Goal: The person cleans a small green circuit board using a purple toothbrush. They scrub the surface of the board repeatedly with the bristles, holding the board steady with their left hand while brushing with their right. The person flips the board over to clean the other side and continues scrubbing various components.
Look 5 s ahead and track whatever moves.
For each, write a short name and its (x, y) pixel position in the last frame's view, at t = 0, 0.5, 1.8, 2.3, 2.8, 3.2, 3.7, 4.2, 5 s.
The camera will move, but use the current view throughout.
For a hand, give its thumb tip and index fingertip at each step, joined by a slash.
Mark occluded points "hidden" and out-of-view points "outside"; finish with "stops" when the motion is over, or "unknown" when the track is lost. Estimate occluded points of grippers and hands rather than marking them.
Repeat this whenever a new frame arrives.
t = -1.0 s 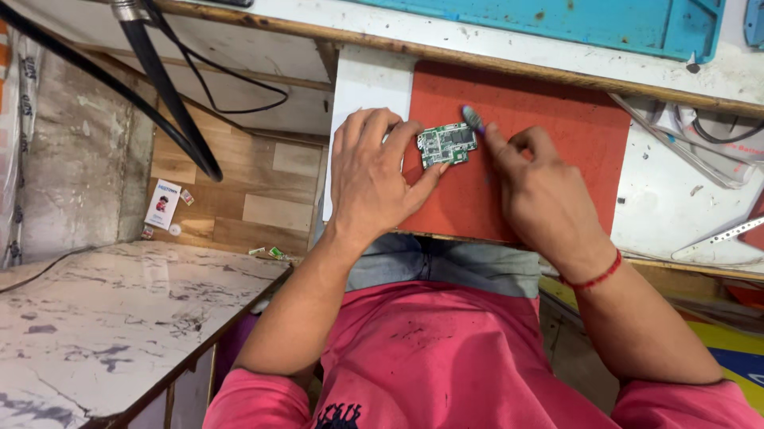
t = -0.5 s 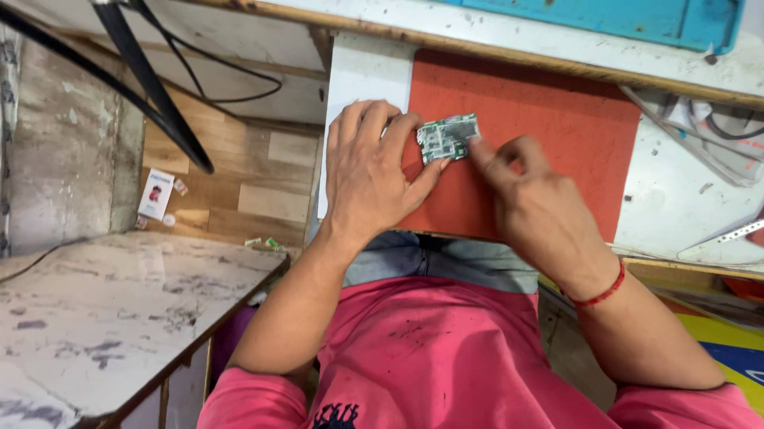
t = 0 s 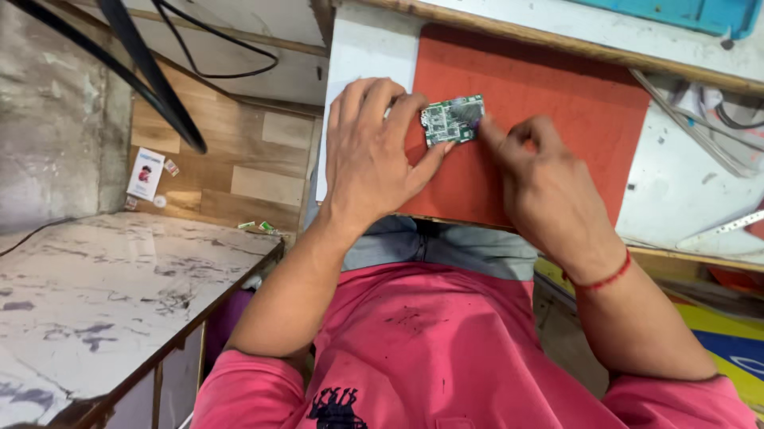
small green circuit board: (452, 120) (453, 134) (453, 119) (454, 131) (455, 131) (453, 137) (453, 129) stops
purple toothbrush: (476, 123) (488, 121) (434, 139) (458, 149) (456, 155) (486, 128) (486, 110) (475, 99) (472, 135)
left hand: (447, 157)/(421, 114) (448, 154)/(422, 113) (438, 155)/(417, 99) (438, 159)/(423, 116) (439, 161)/(420, 103) (444, 161)/(422, 107) (447, 158)/(429, 117) (449, 154)/(433, 114) (443, 156)/(425, 120)
right hand: (517, 180)/(484, 137) (517, 172)/(486, 128) (489, 166)/(449, 136) (505, 184)/(467, 143) (491, 189)/(451, 143) (516, 181)/(477, 136) (516, 172)/(486, 124) (510, 154)/(487, 104) (522, 168)/(487, 126)

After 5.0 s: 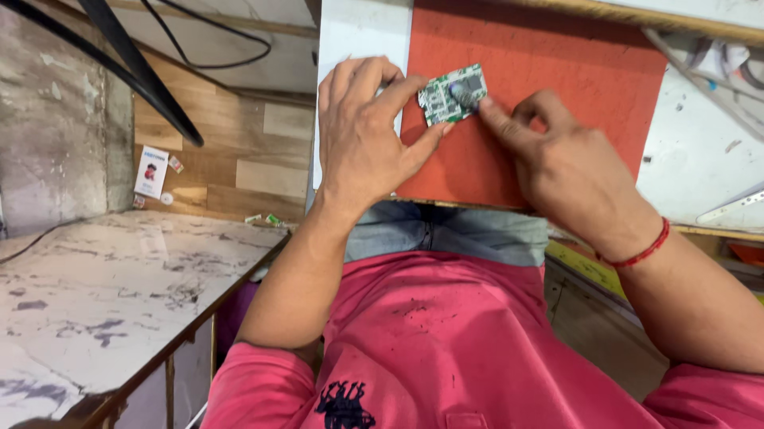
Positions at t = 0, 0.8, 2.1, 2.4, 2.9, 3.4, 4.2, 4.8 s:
small green circuit board: (452, 94) (450, 100) (447, 103) (443, 92) (430, 81) (430, 88) (433, 88) (455, 77)
purple toothbrush: (473, 105) (487, 82) (471, 101) (461, 60) (452, 59) (450, 78) (427, 75) (455, 85)
left hand: (443, 128)/(422, 91) (448, 130)/(424, 89) (447, 126)/(422, 81) (435, 128)/(410, 80) (429, 126)/(400, 71) (426, 130)/(399, 86) (426, 122)/(390, 42) (442, 130)/(409, 62)
right hand: (528, 137)/(488, 94) (526, 124)/(491, 82) (514, 121)/(465, 91) (522, 93)/(466, 70) (507, 111)/(459, 81) (494, 116)/(445, 83) (485, 116)/(434, 84) (510, 116)/(470, 82)

